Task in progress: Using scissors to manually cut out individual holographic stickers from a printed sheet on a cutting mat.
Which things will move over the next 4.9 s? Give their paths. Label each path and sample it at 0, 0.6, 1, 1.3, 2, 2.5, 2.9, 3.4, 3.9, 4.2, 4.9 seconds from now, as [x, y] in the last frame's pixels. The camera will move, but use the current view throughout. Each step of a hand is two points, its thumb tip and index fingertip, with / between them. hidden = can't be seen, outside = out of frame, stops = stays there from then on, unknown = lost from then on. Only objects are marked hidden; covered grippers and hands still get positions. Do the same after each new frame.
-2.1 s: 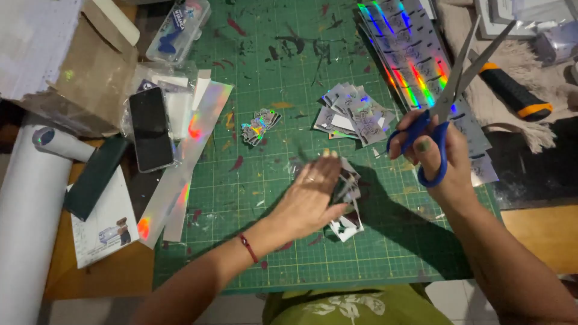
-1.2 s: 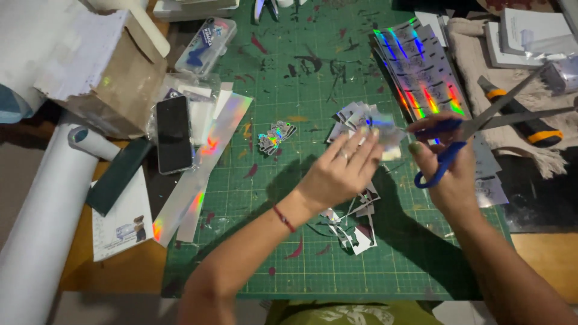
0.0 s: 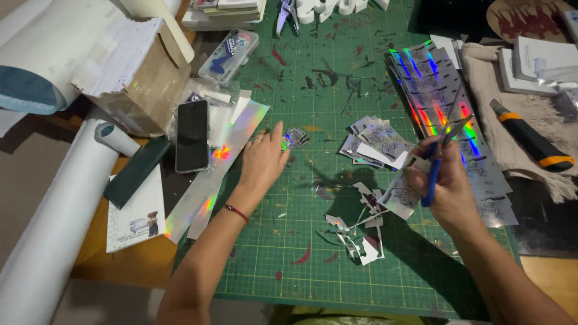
blue-handled scissors: [439, 152] [431, 154] [414, 174] [412, 176] [412, 182] [412, 175] [370, 197] [365, 203] stops
printed holographic sticker piece: [403, 192] [398, 192] [386, 200] [374, 201] [364, 186] [361, 187] [328, 171] [330, 177] stops
left hand: [288, 150]/[279, 123] [289, 142]/[281, 114] [360, 193]/[363, 172] [367, 195]/[370, 187] [355, 189]/[355, 179] [367, 204]/[366, 200] [328, 172]/[328, 188] [341, 186]/[340, 202] [345, 184]/[352, 190] stops
right hand: [411, 176]/[423, 149] [400, 175]/[419, 147] [389, 184]/[402, 161] [385, 187]/[398, 165] [392, 193]/[400, 172] [387, 197]/[395, 171] [353, 223]/[354, 195] [354, 230]/[356, 218] [352, 236]/[353, 222] [355, 234]/[352, 222] [357, 236]/[358, 226]

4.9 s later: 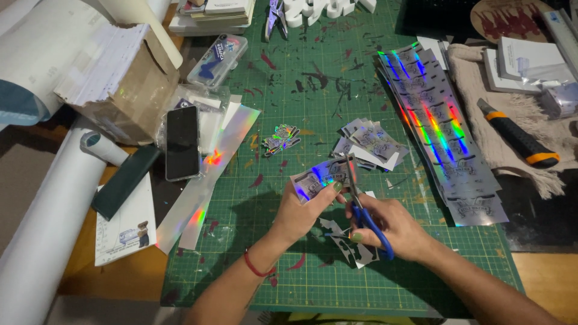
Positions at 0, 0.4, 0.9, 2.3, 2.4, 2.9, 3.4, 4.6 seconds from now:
printed holographic sticker piece: [322, 180] [322, 180] [324, 183] [333, 193] [332, 193] [324, 183] [322, 184] [319, 179]
left hand: [340, 186]/[343, 189] [341, 185]/[342, 194] [347, 188]/[348, 203] [352, 201]/[355, 192] [350, 197]/[350, 206] [342, 187]/[338, 188] [335, 185]/[334, 196] [329, 190]/[329, 192]

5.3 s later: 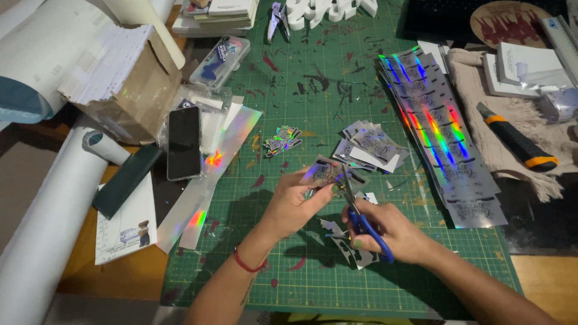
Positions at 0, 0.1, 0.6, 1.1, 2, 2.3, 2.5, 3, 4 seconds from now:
blue-handled scissors: [356, 212] [356, 212] [355, 212] [363, 209] [362, 206] [362, 205] [365, 203] [364, 202] [373, 195]
printed holographic sticker piece: [325, 175] [325, 175] [326, 175] [329, 191] [327, 187] [327, 186] [333, 189] [332, 188] [343, 183]
left hand: [336, 187]/[344, 178] [333, 188]/[341, 181] [333, 188]/[343, 180] [353, 198]/[348, 203] [342, 196]/[339, 213] [342, 195]/[340, 212] [350, 196]/[361, 190] [350, 194]/[344, 211] [318, 171]/[331, 156]
right hand: [347, 241]/[347, 232] [348, 244]/[348, 232] [349, 240]/[352, 232] [352, 244]/[343, 227] [366, 236]/[350, 225] [364, 236]/[352, 225] [363, 236]/[348, 222] [361, 231]/[353, 223] [365, 227]/[355, 216]

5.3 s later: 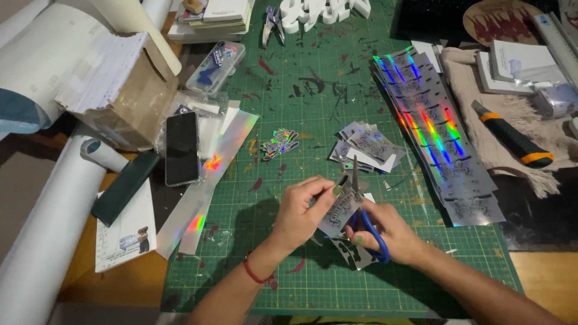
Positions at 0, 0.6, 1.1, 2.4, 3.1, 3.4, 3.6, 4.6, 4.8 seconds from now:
printed holographic sticker piece: [338, 209] [332, 208] [336, 211] [321, 217] [353, 221] stops
left hand: [334, 187]/[339, 199] [330, 190]/[332, 201] [333, 191]/[339, 201] [324, 197]/[325, 207] [343, 203]/[336, 216] [346, 201]/[334, 214] [347, 200]/[340, 211] [341, 193]/[338, 205] [342, 193]/[338, 205]
right hand: [346, 240]/[345, 227] [354, 240]/[355, 231] [353, 239]/[348, 230] [355, 246]/[355, 238] [360, 243]/[351, 237] [359, 243]/[351, 237] [359, 243]/[351, 235] [350, 235]/[351, 233] [351, 234]/[353, 234]

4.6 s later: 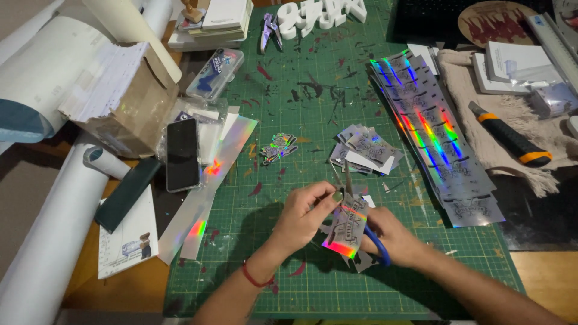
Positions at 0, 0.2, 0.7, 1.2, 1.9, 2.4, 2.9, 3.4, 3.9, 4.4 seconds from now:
blue-handled scissors: [356, 212] [356, 213] [354, 210] [354, 212] [350, 213] [363, 194] [369, 189] stops
printed holographic sticker piece: [348, 227] [350, 225] [351, 225] [338, 228] [324, 230] [339, 201] [331, 172] [324, 170] [328, 179] [324, 179]
left hand: [339, 197]/[336, 209] [340, 197]/[336, 209] [336, 197]/[334, 209] [331, 196]/[326, 210] [325, 197]/[320, 211] [328, 203]/[343, 204] [323, 187]/[328, 176] [314, 191]/[316, 161] [314, 201]/[322, 170] [316, 179]/[323, 177]
right hand: [349, 239]/[350, 237] [350, 237]/[352, 238] [350, 234]/[349, 233] [352, 236]/[342, 233] [355, 238]/[348, 239] [360, 217]/[350, 215] [360, 212]/[361, 214] stops

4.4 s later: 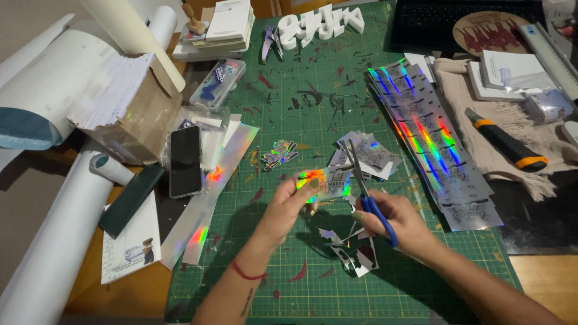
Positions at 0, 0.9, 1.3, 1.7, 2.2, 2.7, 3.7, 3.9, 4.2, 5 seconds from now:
blue-handled scissors: [365, 195] [348, 215] [350, 214] [349, 213] [351, 215] [350, 215] [349, 216] [353, 214] [353, 213] [348, 217]
printed holographic sticker piece: [323, 184] [302, 196] [310, 206] [308, 203] [304, 192] [306, 195] [305, 191] [306, 188] [309, 178] [312, 173]
left hand: [316, 184]/[322, 182] [322, 188]/[325, 196] [333, 196]/[334, 202] [330, 195]/[333, 212] [325, 192]/[327, 202] [326, 193]/[324, 212] [325, 191]/[322, 211] [326, 197]/[328, 199] [319, 191]/[323, 209] [322, 190]/[319, 211]
right hand: [355, 218]/[358, 221] [343, 238]/[344, 240] [343, 238]/[341, 233] [345, 237]/[344, 236] [347, 238]/[347, 237] [347, 239]/[345, 236] [349, 240]/[348, 239] [351, 237]/[349, 237] [353, 239]/[350, 237] [347, 243]/[344, 239]

